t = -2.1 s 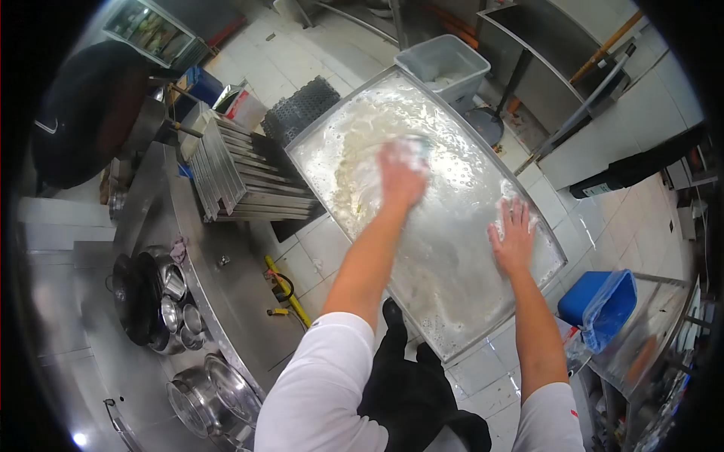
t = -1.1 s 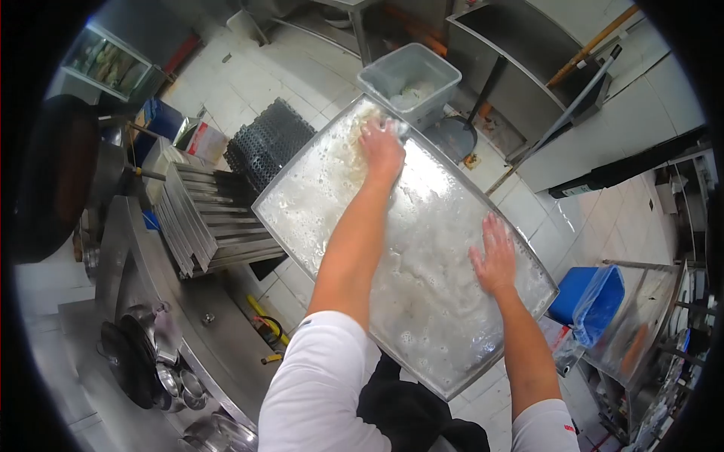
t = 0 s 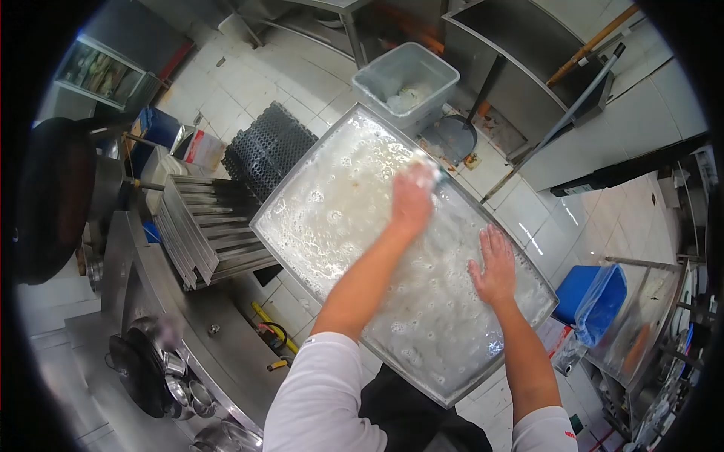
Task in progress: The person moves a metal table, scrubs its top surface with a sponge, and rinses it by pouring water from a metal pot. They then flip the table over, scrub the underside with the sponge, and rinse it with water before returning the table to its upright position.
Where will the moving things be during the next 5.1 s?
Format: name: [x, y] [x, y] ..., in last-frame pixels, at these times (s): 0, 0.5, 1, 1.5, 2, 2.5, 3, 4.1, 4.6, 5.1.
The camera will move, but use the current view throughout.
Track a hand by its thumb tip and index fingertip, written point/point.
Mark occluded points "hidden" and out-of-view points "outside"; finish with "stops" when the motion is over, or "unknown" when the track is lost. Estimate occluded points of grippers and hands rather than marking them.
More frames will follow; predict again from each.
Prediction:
stainless steel table: [402, 249] [402, 249] [402, 249] [402, 249] [402, 249] [402, 249] [407, 240] [269, 124] [300, 155] [377, 226]
green scouring sponge: [425, 175] [353, 127] [266, 221] [379, 330] [458, 387] [552, 293] [501, 362] [216, 169] [283, 258] [327, 420]
left hand: [430, 186]/[433, 166] [354, 140]/[353, 131] [275, 223]/[272, 213] [383, 334]/[375, 320] [464, 387]/[459, 381] [552, 302]/[547, 295] [492, 368]/[498, 356] [234, 184]/[207, 159] [299, 267]/[262, 243] [334, 425]/[310, 418]
right hand: [473, 259]/[485, 229] [478, 254]/[488, 225] [479, 256]/[488, 229] [486, 244]/[491, 220] [537, 309]/[540, 287] [560, 277]/[549, 263] [539, 290]/[520, 279] [293, 83]/[309, 97] [364, 156]/[393, 164] [509, 274]/[487, 261]

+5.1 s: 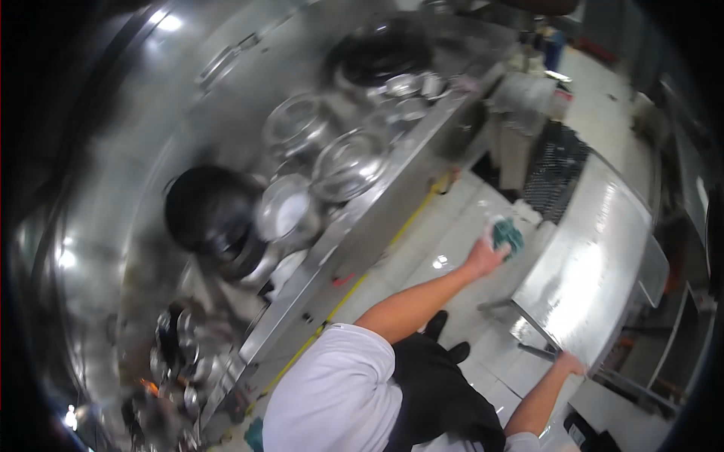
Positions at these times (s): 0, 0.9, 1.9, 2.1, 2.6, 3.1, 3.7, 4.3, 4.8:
stainless steel table: [588, 260] [583, 275] stops
green scouring sponge: [506, 236] [283, 216] [601, 291] [555, 334] [617, 298] [633, 255] [618, 199] [553, 282] [559, 364]
left hand: [507, 243]/[498, 221] [287, 210]/[290, 211] [600, 293]/[607, 289] [551, 344]/[570, 333] [613, 302]/[623, 293] [632, 263]/[636, 257] [613, 198]/[621, 197] [545, 285]/[555, 282] [551, 356]/[560, 364]
right hand: [585, 358]/[586, 341] [519, 313]/[535, 307] [580, 313]/[592, 305] [601, 353]/[616, 344] [594, 355]/[594, 357] [592, 354]/[592, 359] [598, 350]/[590, 358] [597, 350]/[593, 354] [546, 376]/[544, 376]

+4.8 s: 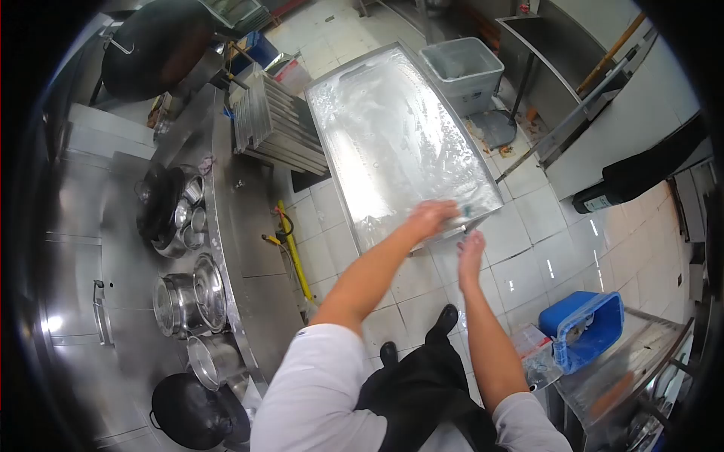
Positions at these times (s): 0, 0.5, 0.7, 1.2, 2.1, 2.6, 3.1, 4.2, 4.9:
green scouring sponge: [457, 211] [223, 274] [192, 349] [222, 374] [427, 236] [418, 222] [442, 229] [467, 216] [399, 159]
left hand: [442, 217]/[458, 210] [227, 287]/[218, 274] [195, 352]/[189, 346] [215, 363]/[216, 358] [428, 237]/[433, 227] [415, 221]/[420, 216] [440, 215]/[447, 210] [467, 217]/[473, 214] [404, 165]/[404, 159]
right hand: [469, 230]/[477, 229] [428, 229]/[428, 228] [447, 226]/[443, 224] [474, 235]/[492, 227] [510, 257]/[521, 251] [507, 281]/[520, 278] [504, 294]/[520, 292] [496, 303]/[518, 301] [495, 298]/[519, 295]

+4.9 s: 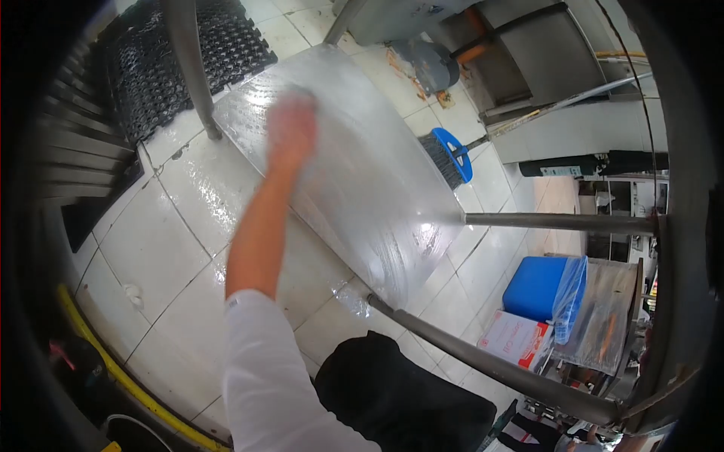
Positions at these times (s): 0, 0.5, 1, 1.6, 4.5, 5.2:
green scouring sponge: [296, 107] [260, 104] [330, 250] [369, 336] hidden hidden
left hand: [311, 122]/[310, 106] [282, 113]/[276, 89] [347, 237]/[322, 227] [360, 320]/[337, 295] unknown
right hand: [658, 371]/[661, 351] [658, 370]/[662, 349] [657, 334]/[663, 307] [662, 387]/[685, 330] unknown

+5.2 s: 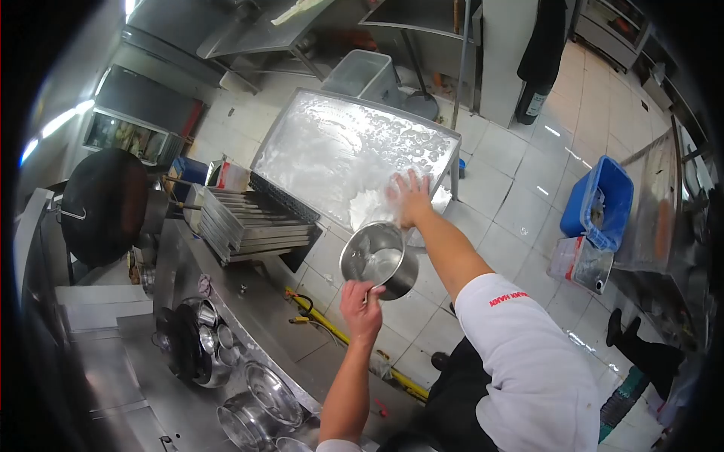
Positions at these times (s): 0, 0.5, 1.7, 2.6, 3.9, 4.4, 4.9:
small steel pot with handle: [379, 260] [317, 288] [354, 223] [222, 354] hidden [218, 382] [500, 227]
left hand: [376, 287]/[373, 287] [329, 310]/[327, 309] [368, 219]/[368, 215] [236, 364]/[237, 368] unknown
right hand: [392, 222]/[387, 188] [370, 188]/[375, 165] [356, 199]/[349, 179] [369, 186]/[363, 169] unknown

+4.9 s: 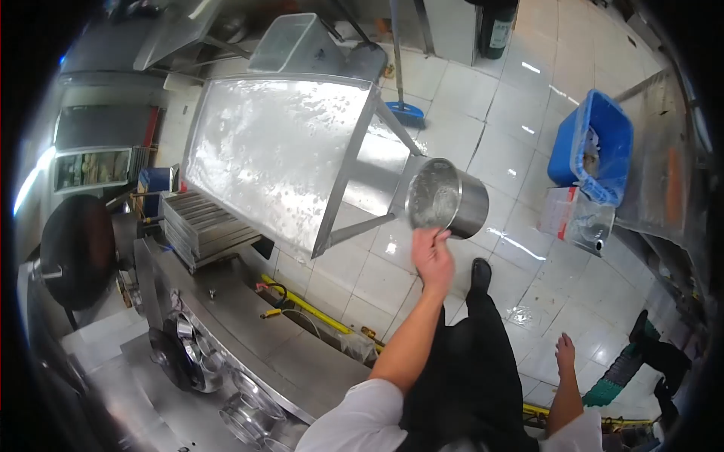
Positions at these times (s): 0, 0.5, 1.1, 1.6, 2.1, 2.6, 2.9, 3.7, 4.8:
small steel pot with handle: [446, 200] [397, 187] [440, 221] [173, 416] [234, 428] [238, 424] [222, 432] [245, 262] [251, 321]
left hand: [437, 233]/[439, 232] [387, 178]/[388, 183] [408, 231]/[414, 238] [182, 423]/[184, 422] [237, 428]/[238, 429] [240, 423]/[243, 425] [222, 435]/[224, 436] [249, 297]/[248, 297] [258, 327]/[254, 330]
right hand: [559, 336]/[561, 330] [516, 401]/[518, 399] [553, 333]/[553, 327] [517, 244]/[518, 234] [419, 270]/[427, 250] [387, 266]/[394, 246] [333, 235]/[331, 212] [345, 117]/[347, 82] [311, 238]/[333, 217]

